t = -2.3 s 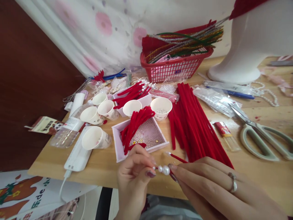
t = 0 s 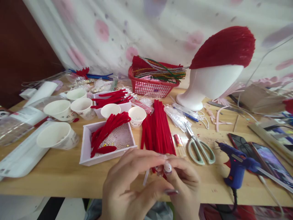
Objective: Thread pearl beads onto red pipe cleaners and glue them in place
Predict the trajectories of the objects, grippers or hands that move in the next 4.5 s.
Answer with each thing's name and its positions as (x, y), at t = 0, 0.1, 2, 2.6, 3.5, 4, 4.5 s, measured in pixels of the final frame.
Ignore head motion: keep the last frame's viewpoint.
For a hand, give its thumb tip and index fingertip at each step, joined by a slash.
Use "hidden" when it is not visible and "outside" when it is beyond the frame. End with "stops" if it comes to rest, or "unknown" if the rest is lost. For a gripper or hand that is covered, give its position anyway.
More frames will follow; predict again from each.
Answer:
white pearl bead: hidden hidden hidden (156, 169) (141, 162) stops
left hand: (166, 178)/(164, 162) (171, 179)/(173, 172) unknown
right hand: (164, 165)/(162, 167) (163, 169)/(162, 169) (178, 160)/(173, 161) (170, 168)/(166, 170) (143, 170)/(136, 170) (146, 168)/(137, 168) (145, 167)/(139, 175)

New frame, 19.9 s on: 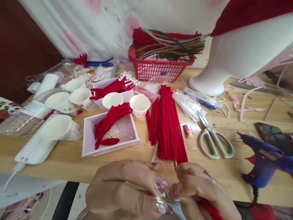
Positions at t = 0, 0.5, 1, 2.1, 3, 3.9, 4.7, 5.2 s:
red pipe cleaner pair: (210, 209) (211, 160) hidden (173, 187) (153, 179) (149, 172) (144, 169) (154, 163)
white pearl bead: hidden (144, 161) (143, 146) (148, 170) (138, 172) (138, 170) (134, 169) (158, 157)
white pearl bead: hidden (138, 158) (139, 140) (145, 166) (138, 151) (137, 151) (143, 158) (146, 158)
left hand: (162, 217)/(170, 213) (146, 159)/(137, 154) (143, 139)/(140, 136) (153, 172)/(146, 166) (135, 146)/(140, 145) (137, 146)/(140, 148) (144, 156)/(146, 156) (149, 157)/(149, 152)
right hand: (167, 187)/(169, 195) (177, 148)/(177, 146) unknown

